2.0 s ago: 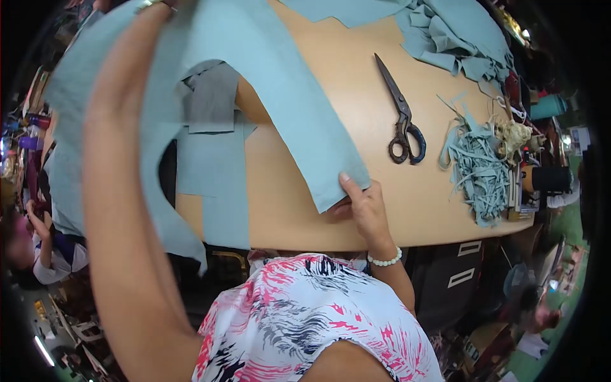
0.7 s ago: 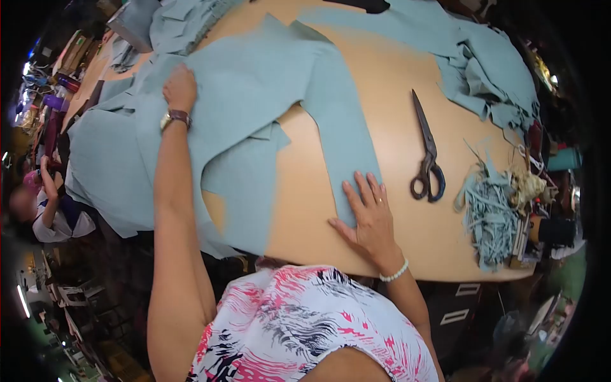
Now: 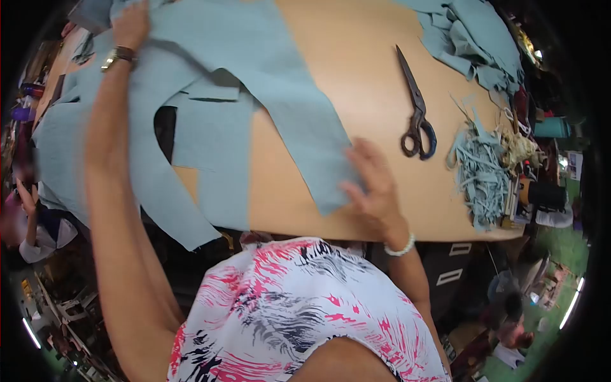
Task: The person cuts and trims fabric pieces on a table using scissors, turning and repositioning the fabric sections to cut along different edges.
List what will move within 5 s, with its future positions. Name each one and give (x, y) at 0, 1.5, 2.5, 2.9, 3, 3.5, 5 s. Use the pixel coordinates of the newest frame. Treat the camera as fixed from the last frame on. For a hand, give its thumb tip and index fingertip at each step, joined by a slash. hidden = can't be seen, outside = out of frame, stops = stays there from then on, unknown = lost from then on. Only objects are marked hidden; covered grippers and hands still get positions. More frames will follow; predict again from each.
large light blue fabric piece with two long legs: (205, 40) (202, 75) (196, 93) (209, 81) (209, 81) (254, 66) (302, 57)
large black tailor's scissors: (418, 105) (422, 187) (377, 243) (375, 241) (374, 240) (424, 215) (420, 218)
left hand: (146, 13)/(147, 3) (338, 210)/(349, 192) (343, 214)/(354, 181) (336, 183)/(356, 159) (326, 190)/(347, 168) (399, 160)/(404, 140) (413, 166)/(429, 166)
right hand: (345, 183)/(355, 149) (415, 221)/(424, 220) (372, 284)/(379, 282) (367, 281)/(375, 281) (369, 280)/(376, 281) (421, 244)/(408, 253) (395, 243)/(390, 255)

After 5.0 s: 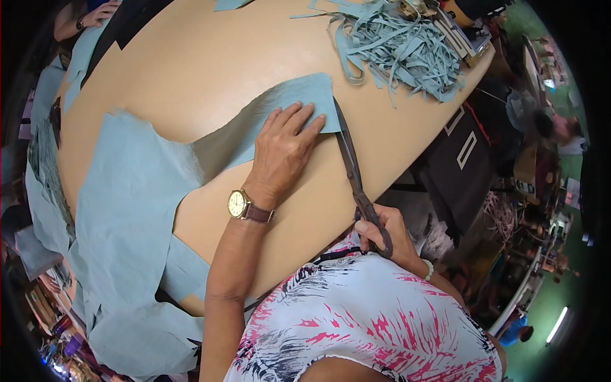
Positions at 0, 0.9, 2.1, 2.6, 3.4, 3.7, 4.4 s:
large light blue fabric piece with two long legs: (134, 196) (137, 205) (129, 225) (128, 220) (125, 219) (123, 225) (128, 250)
large black tailor's scissors: (356, 181) (355, 171) (356, 175) (354, 162) (249, 50) (244, 75) (245, 75)
thin light blue fabric strip: hidden hidden hidden hidden (335, 131) (335, 131) (342, 16)
left hand: (309, 133)/(323, 116) (314, 138)/(324, 121) (316, 145)/(326, 127) (314, 148)/(326, 128) (294, 144)/(302, 132) (300, 147)/(305, 138) (269, 250)/(258, 229)
right hand: (351, 225)/(362, 232) (361, 206)/(364, 220) (357, 214)/(365, 224) (362, 196)/(364, 208) (270, 81)/(289, 61) (288, 98)/(284, 79) (351, 32)/(349, 20)

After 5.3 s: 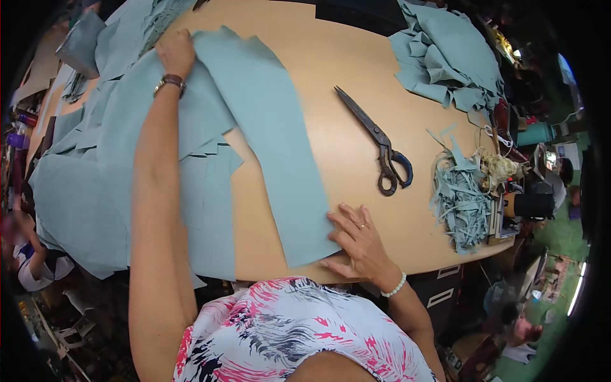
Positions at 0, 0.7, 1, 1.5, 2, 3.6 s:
large light blue fabric piece with two long legs: (212, 95) (188, 144) (179, 159) (173, 160) (165, 165) hidden
large black tailor's scissors: (379, 137) (388, 189) (374, 273) (357, 275) (355, 274) (349, 268)
left hand: (189, 42)/(186, 36) (315, 248)/(312, 228) (318, 243)/(328, 231) (325, 247)/(334, 236) (324, 249)/(333, 237) unknown
right hand: (330, 259)/(338, 235) (388, 227)/(392, 224) (368, 312)/(381, 308) (351, 314)/(362, 309) (349, 312)/(358, 307) (344, 306)/(354, 303)

